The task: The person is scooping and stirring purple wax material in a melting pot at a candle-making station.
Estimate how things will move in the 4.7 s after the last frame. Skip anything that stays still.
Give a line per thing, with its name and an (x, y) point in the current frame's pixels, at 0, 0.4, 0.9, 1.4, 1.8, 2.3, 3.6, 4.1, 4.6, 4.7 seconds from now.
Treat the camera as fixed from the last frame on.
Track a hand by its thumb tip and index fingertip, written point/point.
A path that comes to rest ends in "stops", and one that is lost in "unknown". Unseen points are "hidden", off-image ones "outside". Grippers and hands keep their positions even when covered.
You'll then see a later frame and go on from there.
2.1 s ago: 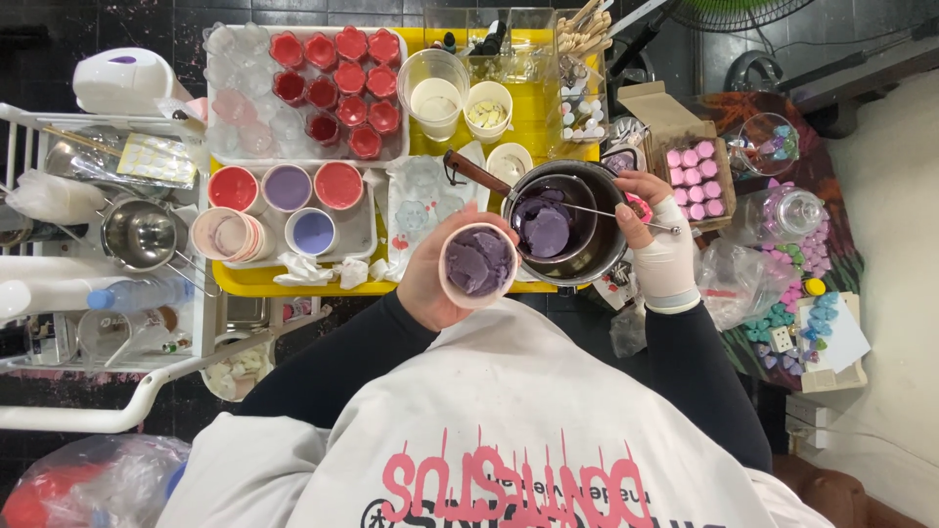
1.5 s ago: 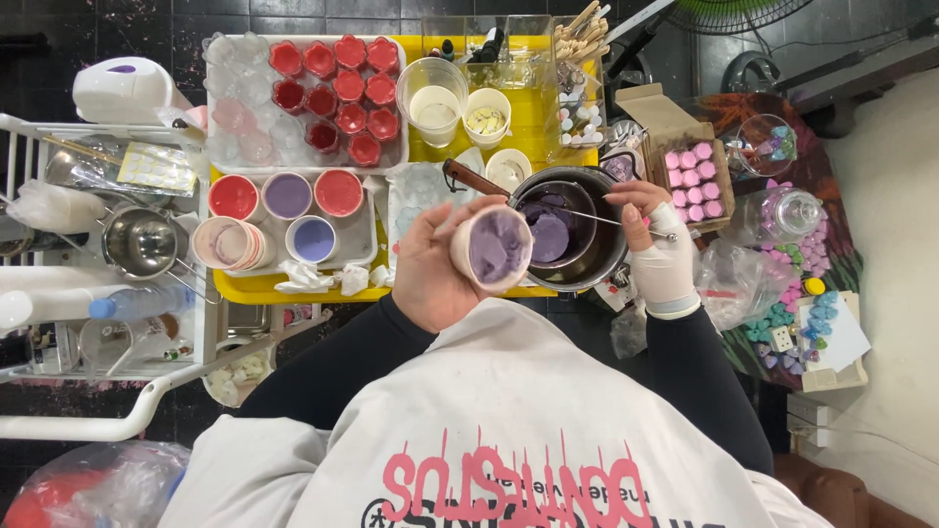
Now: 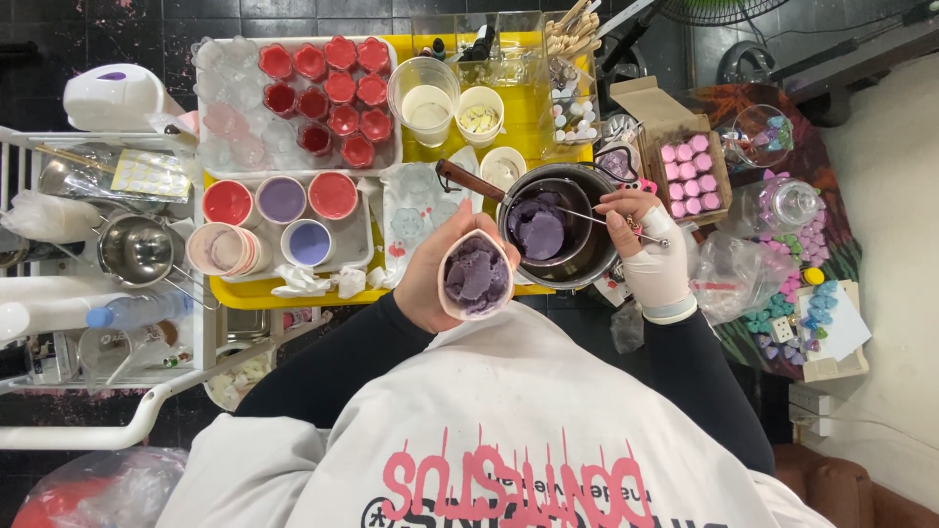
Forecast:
paper cup of purple wax: (475, 274) (510, 214) (557, 215) (563, 208) (564, 212) (571, 210) (564, 209) (564, 201) (562, 216) (561, 214)
left hand: (460, 200)/(491, 241) (484, 180)/(505, 183) (582, 222)/(578, 197) (582, 229)/(588, 188) (592, 218)/(578, 194) (585, 208)/(590, 188) (587, 215)/(575, 198) (581, 205)/(584, 183) (588, 195)/(571, 200) (585, 187)/(566, 195)
right hand: (608, 216)/(602, 209) (623, 216)/(607, 219) (635, 218)/(623, 238) (612, 214)/(612, 238) (614, 211)/(612, 239) stops

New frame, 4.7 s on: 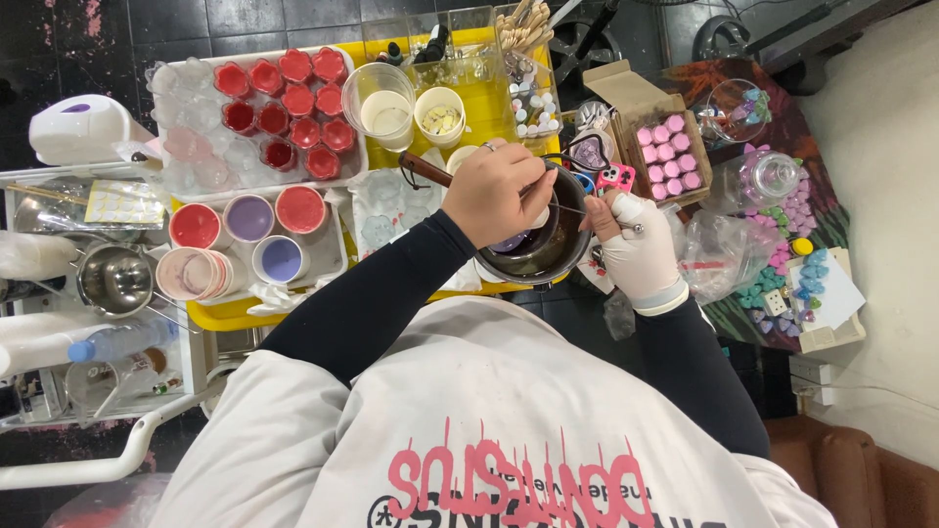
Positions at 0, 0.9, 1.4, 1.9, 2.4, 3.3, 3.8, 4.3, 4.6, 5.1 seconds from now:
paper cup of purple wax: (530, 207) (528, 190) (514, 180) (502, 169) (487, 184) (478, 189) (493, 193) (471, 198) (468, 196) (491, 179)
left hand: (551, 178)/(533, 187) (553, 173)/(535, 142) (490, 116)/(512, 139) (475, 116)/(518, 136) (471, 139)/(517, 140) (440, 123)/(504, 148) (458, 135)/(502, 133) (458, 134)/(472, 156) (459, 138)/(469, 160) (453, 136)/(487, 131)
right hand: (588, 199)/(589, 227) (591, 205)/(592, 233) (578, 212)/(585, 233) (576, 210)/(582, 233) (575, 211)/(582, 233) (575, 211)/(581, 231) (576, 210)/(580, 227) (568, 220)/(579, 233) (571, 215)/(581, 231) (575, 213)/(584, 226)

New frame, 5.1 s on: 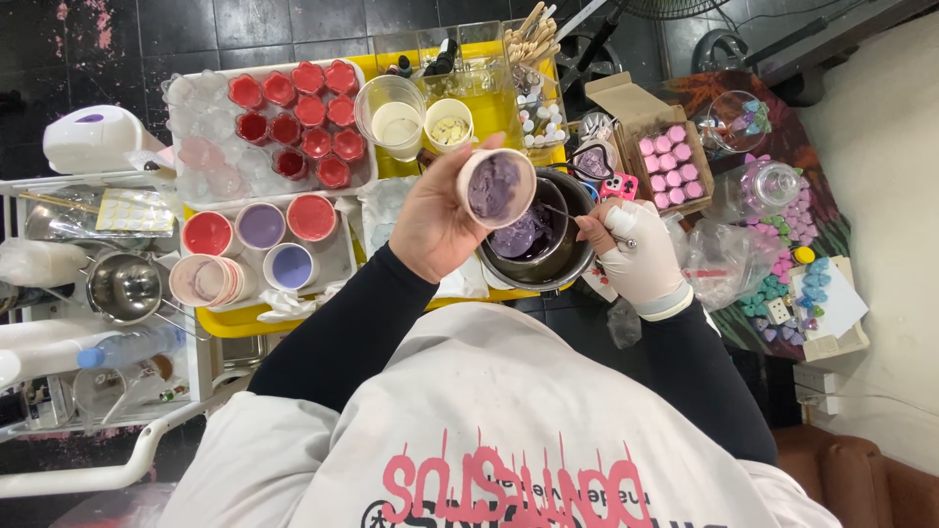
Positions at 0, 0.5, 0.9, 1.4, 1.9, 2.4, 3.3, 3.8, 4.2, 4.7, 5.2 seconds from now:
paper cup of purple wax: (496, 188) (490, 207) (473, 214) (500, 212) (491, 204) (530, 201) (532, 203) (532, 202) (530, 203) (510, 183) (515, 207)
left hand: (459, 146)/(492, 141) (482, 167)/(496, 154) (448, 143)/(477, 172) (496, 179)/(510, 157) (462, 135)/(491, 165) (542, 163)/(538, 166) (566, 214)/(548, 200) (561, 199)/(546, 196) (545, 176)/(538, 174) (464, 113)/(517, 146) (515, 160)/(519, 174)

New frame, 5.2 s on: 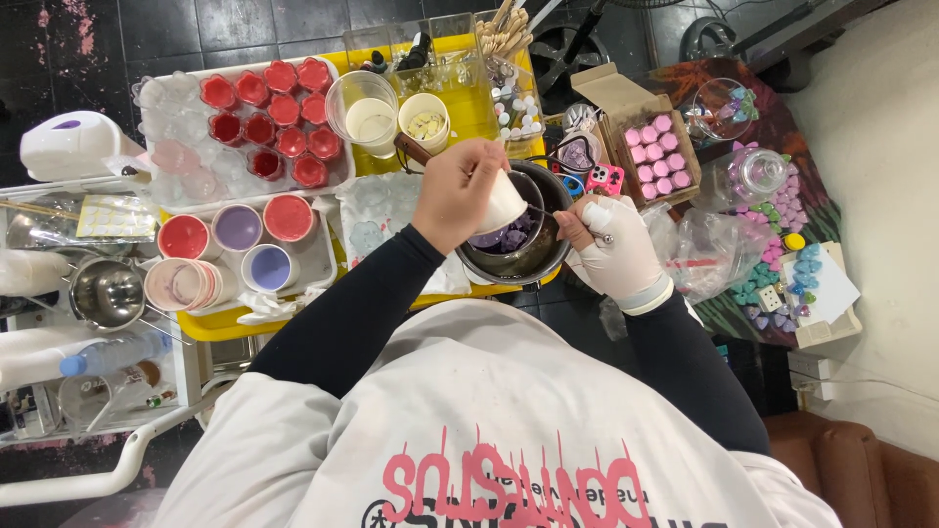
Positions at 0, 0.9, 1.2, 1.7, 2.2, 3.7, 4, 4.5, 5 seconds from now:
paper cup of purple wax: (499, 202) (521, 203) (521, 202) (493, 179) (475, 175) (460, 263) stops
long metal stirring spoon: (556, 217) (559, 219) (559, 223) (564, 233) (578, 229) (551, 277) (556, 263) (553, 261) (547, 254)
left hand: (497, 154)/(501, 169) (542, 195)/(532, 188) (530, 175)/(524, 169) (476, 126)/(496, 145) (435, 121)/(470, 136) (447, 218)/(475, 230) (446, 214)/(473, 221) (444, 212)/(483, 228) (450, 216)/(485, 235)
right hand: (557, 217)/(567, 232) (557, 218)/(568, 233) (557, 224)/(570, 239) (568, 230)/(578, 247) (594, 233)/(591, 241) (555, 332)/(564, 300) (605, 263)/(585, 268) (559, 266)/(561, 258) (552, 270)/(569, 259)

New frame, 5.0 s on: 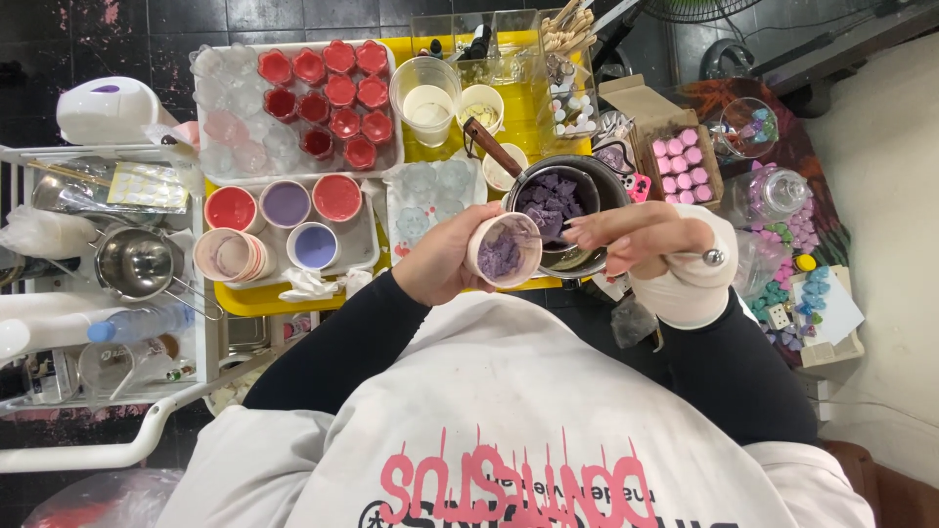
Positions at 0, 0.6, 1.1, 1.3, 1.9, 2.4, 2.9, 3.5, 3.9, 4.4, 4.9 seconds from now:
paper cup of purple wax: (505, 249) (504, 248) (507, 253) (505, 253) (505, 252) (518, 240) (524, 239) (507, 239) (486, 234) (479, 242) (488, 251)
long metal stirring spoon: (605, 243) (614, 233) (617, 240) (624, 221) (616, 235) (610, 228) (558, 273) (561, 273) (512, 316) (550, 301) (555, 252)
left hand: (493, 203)/(525, 226) (493, 205)/(525, 221) (496, 209)/(524, 227) (497, 209)/(525, 228) (493, 210)/(525, 224) (490, 204)/(525, 206) (498, 197)/(527, 204) (482, 202)/(508, 203) (463, 197)/(483, 195) (449, 199)/(475, 201) (466, 207)/(493, 215)
right hand: (608, 260)/(628, 250) (644, 253)/(642, 239) (643, 255)/(650, 244) (645, 231)/(660, 222) (640, 250)/(651, 235) (654, 258)/(644, 243) (543, 270)/(547, 274) (556, 258)/(574, 263) (511, 327)/(524, 338) (547, 313)/(583, 305) (545, 273)/(578, 275)

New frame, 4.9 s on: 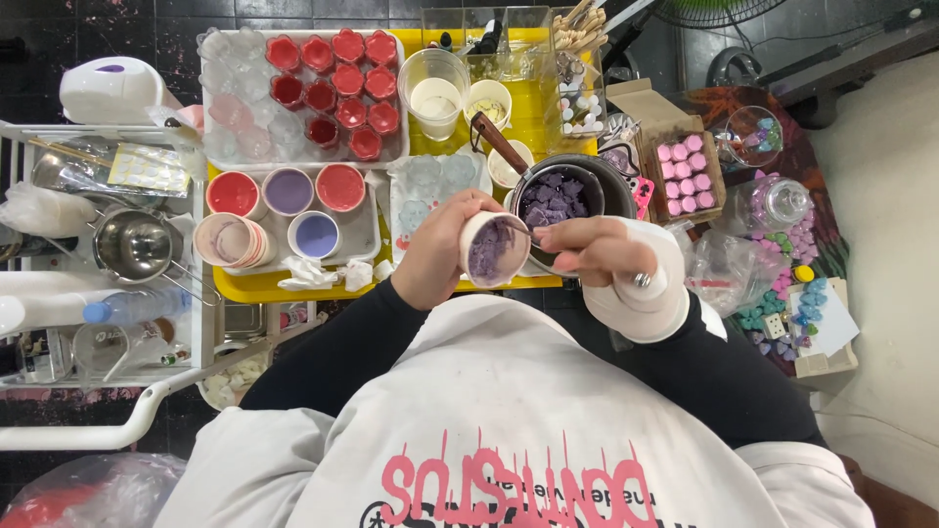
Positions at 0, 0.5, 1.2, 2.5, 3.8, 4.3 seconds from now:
paper cup of purple wax: (494, 248) (499, 249) (488, 233) (519, 226) (542, 235) (542, 222)
long metal stirring spoon: (565, 251) (586, 199) (597, 254) (596, 244) (648, 237) (656, 222)
left hand: (474, 202)/(501, 212) (472, 205)/(500, 212) (463, 197)/(488, 196) (499, 188)/(525, 192) (517, 198)/(541, 203) (515, 186)/(535, 191)
right hand: (553, 271)/(587, 274) (588, 183)/(609, 176) (647, 256)/(637, 250) (591, 228)/(594, 235) (662, 244)/(681, 244) (680, 220)/(704, 215)

